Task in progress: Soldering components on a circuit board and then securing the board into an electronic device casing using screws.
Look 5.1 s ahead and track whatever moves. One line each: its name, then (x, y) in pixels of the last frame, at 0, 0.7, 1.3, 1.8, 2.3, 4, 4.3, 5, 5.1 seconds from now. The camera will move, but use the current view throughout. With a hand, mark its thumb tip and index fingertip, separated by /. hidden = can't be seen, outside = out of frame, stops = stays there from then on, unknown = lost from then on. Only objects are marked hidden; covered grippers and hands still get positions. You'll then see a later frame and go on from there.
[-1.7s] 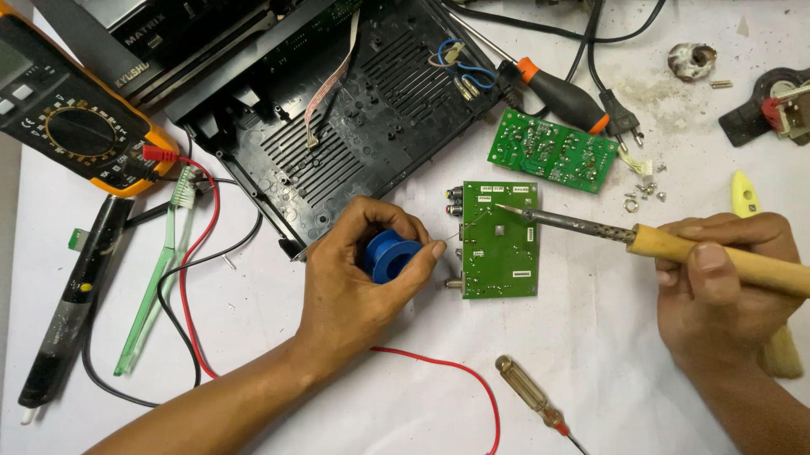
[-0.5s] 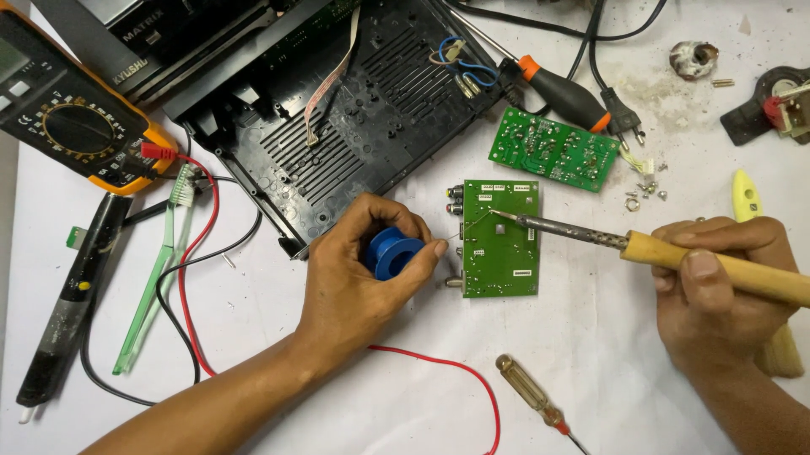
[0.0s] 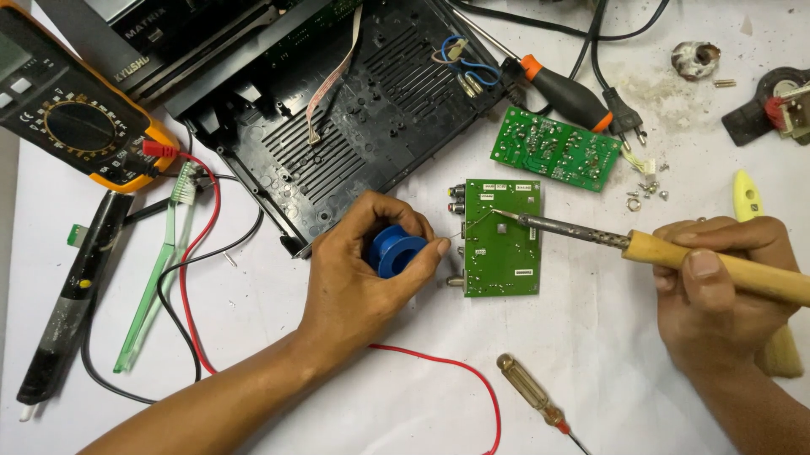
soldering iron with wooden handle: (645, 249) (647, 249) (658, 240) (641, 250) (645, 244) hidden (795, 178) (665, 234) (660, 234)

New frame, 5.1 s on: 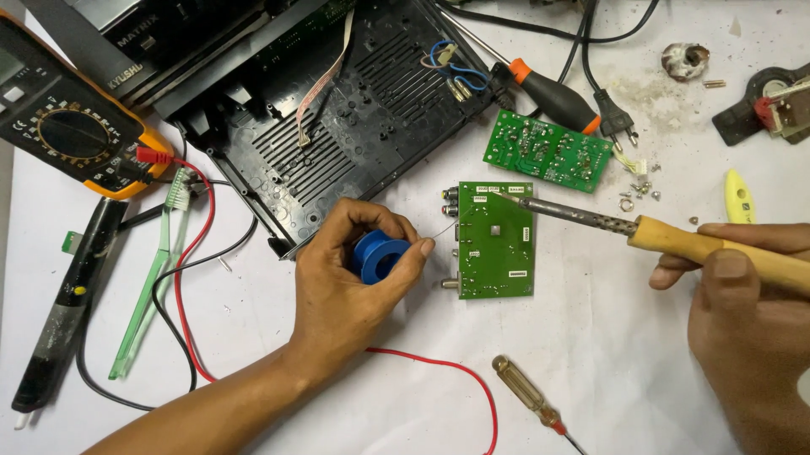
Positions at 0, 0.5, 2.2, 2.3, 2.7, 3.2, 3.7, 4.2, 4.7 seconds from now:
soldering iron with wooden handle: (652, 235) (644, 235) hidden hidden (808, 131) (802, 125) outside (802, 164) (640, 246)
right hand: (730, 239)/(713, 232) (712, 239)/(705, 234) unknown

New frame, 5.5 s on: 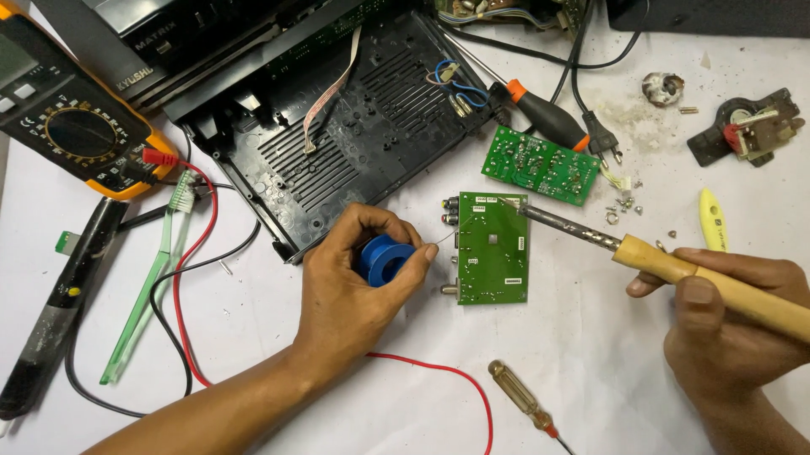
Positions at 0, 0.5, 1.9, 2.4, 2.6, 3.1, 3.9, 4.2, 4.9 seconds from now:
blue spool of solder wire: (385, 262) (385, 262) (385, 261) (388, 260) (386, 261) (413, 251) (432, 243) stops
left hand: (431, 250)/(401, 244) (431, 250)/(401, 243) (431, 249)/(402, 244) (432, 250)/(403, 243) (432, 250)/(403, 243) (461, 239)/(436, 236) (471, 229)/(466, 208) (473, 233)/(463, 225) (472, 236)/(467, 218)
right hand: (696, 264)/(693, 260) (691, 263)/(691, 263) (688, 268)/(694, 264) (702, 276)/(702, 264) (696, 272)/(694, 261) (704, 267)/(703, 258) (700, 281)/(694, 263) (695, 282)/(697, 263) (677, 272)/(673, 262)

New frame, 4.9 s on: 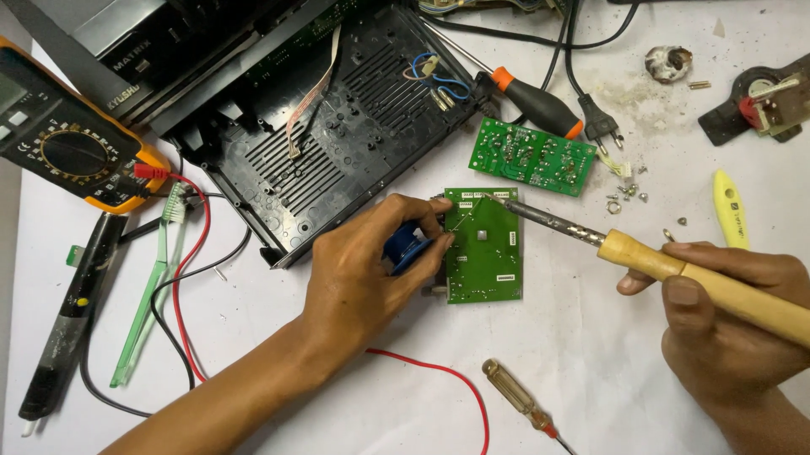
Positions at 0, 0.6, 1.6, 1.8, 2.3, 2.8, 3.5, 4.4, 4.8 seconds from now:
left hand: (449, 235)/(440, 218) (450, 235)/(446, 209) (449, 235)/(441, 223) (450, 233)/(441, 222) (448, 232)/(439, 227) (451, 236)/(433, 238) stops
right hand: (675, 264)/(674, 253) (675, 266)/(681, 251) (674, 267)/(681, 250) (672, 265)/(671, 254) (656, 273)/(664, 259) (659, 271)/(670, 265) (662, 275)/(670, 259) stops

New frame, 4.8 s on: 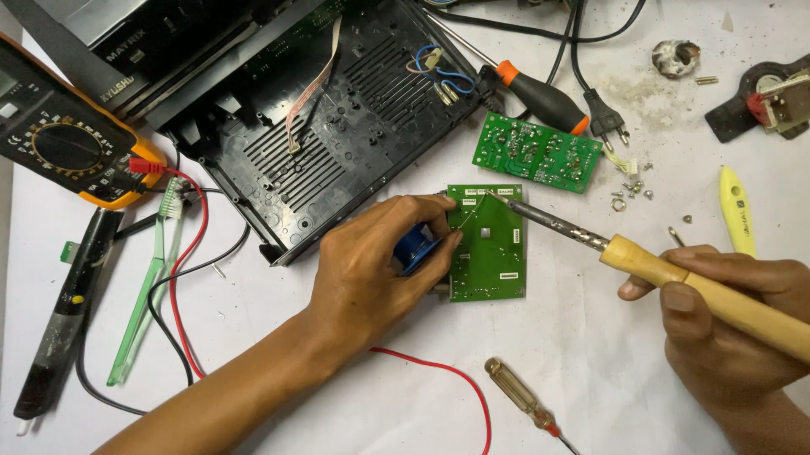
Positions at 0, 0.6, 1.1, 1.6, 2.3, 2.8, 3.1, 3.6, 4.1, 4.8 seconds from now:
soldering iron with wooden handle: (624, 254) (622, 253) (623, 254) (617, 259) (596, 279) (596, 280) (595, 282) (589, 284) stops
left hand: (455, 231)/(441, 231) (457, 231)/(445, 229) (457, 232)/(440, 236) (454, 231)/(436, 236) (452, 229)/(444, 217) stops
right hand: (672, 275)/(684, 258) (669, 274)/(677, 259) (669, 275)/(681, 257) (650, 282)/(667, 270) (620, 321)/(631, 305) (632, 310)/(641, 289) (631, 311)/(638, 332) (615, 325)/(625, 301) (605, 335)/(624, 311) (606, 340)/(626, 304)

